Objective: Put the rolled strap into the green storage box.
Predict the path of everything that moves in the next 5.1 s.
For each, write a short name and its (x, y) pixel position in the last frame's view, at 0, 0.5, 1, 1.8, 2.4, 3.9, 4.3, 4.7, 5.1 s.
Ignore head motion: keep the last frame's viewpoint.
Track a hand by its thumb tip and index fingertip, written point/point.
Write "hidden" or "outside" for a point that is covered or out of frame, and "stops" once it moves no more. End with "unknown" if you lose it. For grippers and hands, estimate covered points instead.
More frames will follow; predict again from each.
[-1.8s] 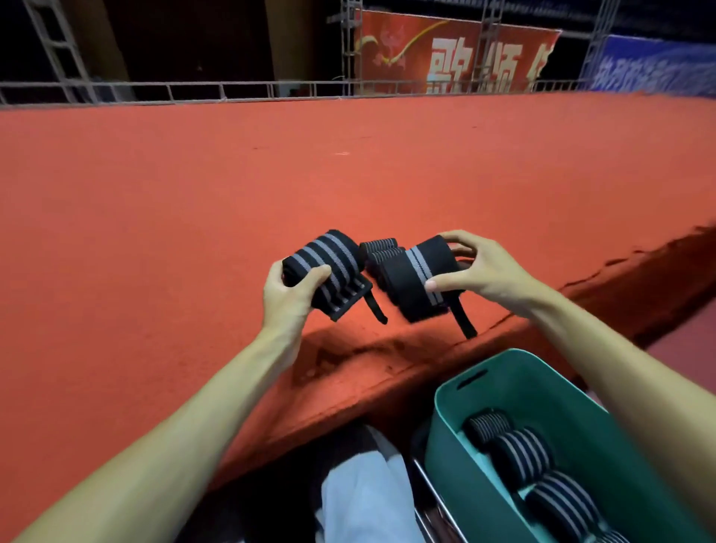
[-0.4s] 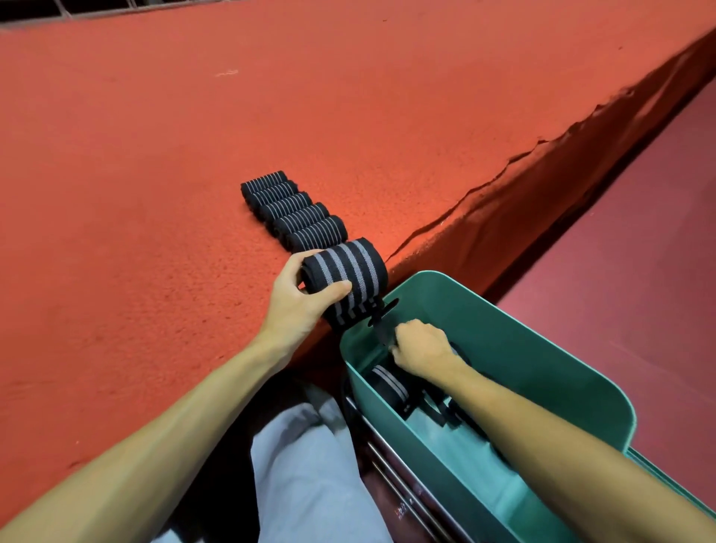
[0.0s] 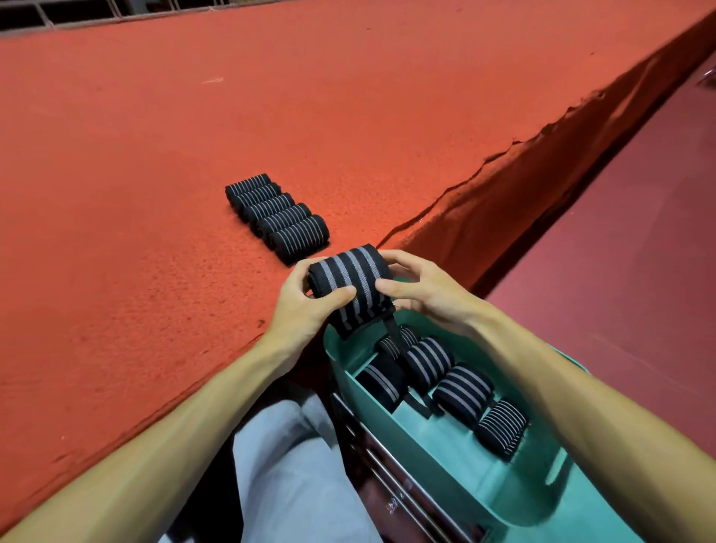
rolled black strap with wide grey stripes: (351, 284) (419, 376) (402, 404) (408, 405) stops
rolled black pinstriped strap: (299, 238) (299, 238) (299, 238) (299, 238) (305, 236) (369, 285) (392, 308) (392, 329) (427, 337)
rolled black pinstriped strap: (283, 222) (283, 222) (283, 222) (283, 222) (283, 222) (449, 389) (441, 434) (439, 440) (439, 440)
left hand: (356, 288)/(338, 262) (395, 340)/(392, 319) (356, 307)/(364, 300) (279, 264)/(284, 253) (309, 244)/(298, 221) (375, 290)/(354, 276) (395, 315)/(381, 298) (394, 338)/(378, 323) (427, 345)/(414, 327)
right hand: (374, 283)/(364, 260) (430, 371)/(422, 343) (407, 408)/(403, 380) (351, 275)/(348, 274) (324, 211)/(316, 204) (458, 388)/(454, 365) (441, 438)/(451, 421) (444, 408)/(448, 401) (442, 350)/(432, 323)

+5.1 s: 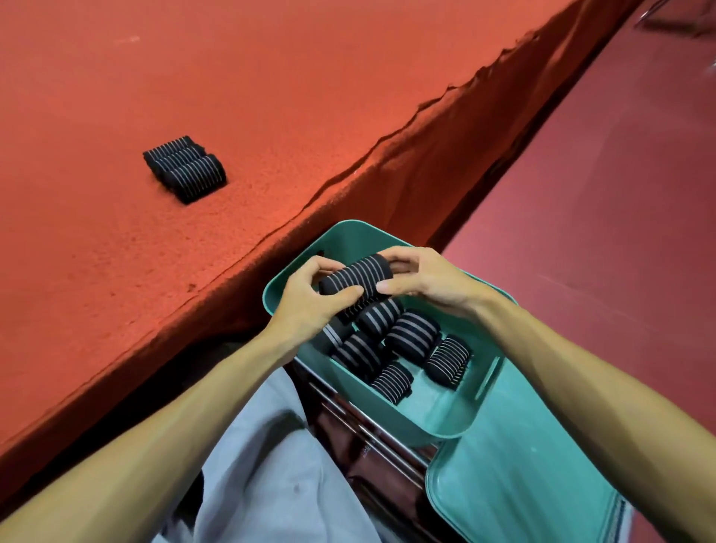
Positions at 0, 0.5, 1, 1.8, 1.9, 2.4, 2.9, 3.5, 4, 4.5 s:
rolled black pinstriped strap: (356, 279) (428, 382) (432, 404) hidden hidden hidden hidden hidden (423, 400) (423, 400)
rolled black pinstriped strap: (198, 178) (198, 178) (198, 178) (198, 178) (198, 178) (206, 177) (103, 195) (131, 183) (278, 201) (293, 211)
rolled black pinstriped strap: (181, 161) (181, 161) (181, 161) (181, 161) (181, 161) (181, 161) (184, 169) (217, 156) (352, 274) (348, 283)
left hand: (360, 288)/(346, 272) (382, 315)/(382, 299) (345, 288)/(349, 280) (175, 209)/(175, 186) (171, 201)/(168, 178) (201, 188)/(187, 163) (119, 201)/(96, 201) (183, 193)/(159, 183) (291, 222)/(271, 197) (302, 232)/(286, 206)
right hand: (375, 292)/(365, 269) (435, 379)/(422, 355) (431, 393)/(422, 374) (245, 176)/(241, 178) (240, 171)/(234, 172) (240, 165)/(228, 159) (186, 169)/(185, 148) (227, 169)/(224, 142) (354, 273)/(357, 252) (367, 264)/(356, 263)

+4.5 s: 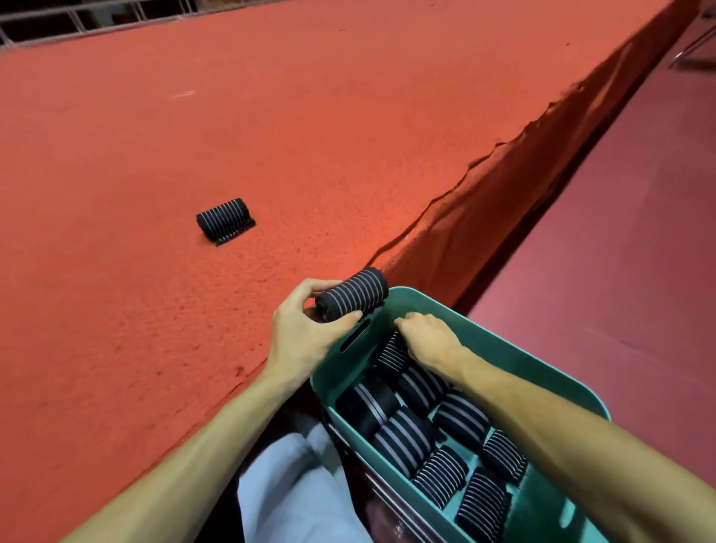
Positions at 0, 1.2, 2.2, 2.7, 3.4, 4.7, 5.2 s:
rolled black pinstriped strap: (352, 294) (438, 399) (496, 436) stops
rolled black pinstriped strap: (224, 219) (224, 219) (224, 219) (232, 219) (294, 259) (441, 398) (441, 398)
left hand: (359, 314)/(344, 286) (374, 355)/(380, 336) (195, 289)/(197, 271) (225, 218)/(212, 205) (292, 266)/(282, 249) (426, 396)/(435, 393) outside
right hand: (416, 333)/(403, 329) (441, 392)/(439, 369) (262, 240)/(256, 238) (282, 238)/(272, 232) (300, 260)/(293, 242) (483, 403)/(478, 388) outside

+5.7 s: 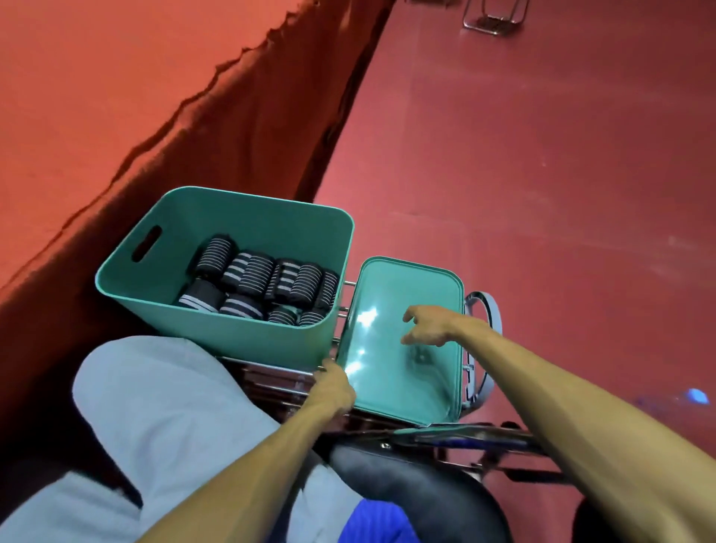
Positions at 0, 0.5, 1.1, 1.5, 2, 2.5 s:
green plastic box lid: (403, 340) (434, 281) (340, 62) (215, 182) (252, 240) (249, 253)
left hand: (346, 386)/(325, 366) (415, 292)/(418, 281) (245, 60)/(249, 39) (48, 203)/(19, 207) (112, 269)/(106, 269) (117, 284)/(118, 289)
right hand: (402, 339)/(405, 317) (417, 248)/(430, 286) (394, 93)/(387, 82) (314, 189)/(300, 175) (327, 232)/(335, 238) (317, 250)/(334, 257)

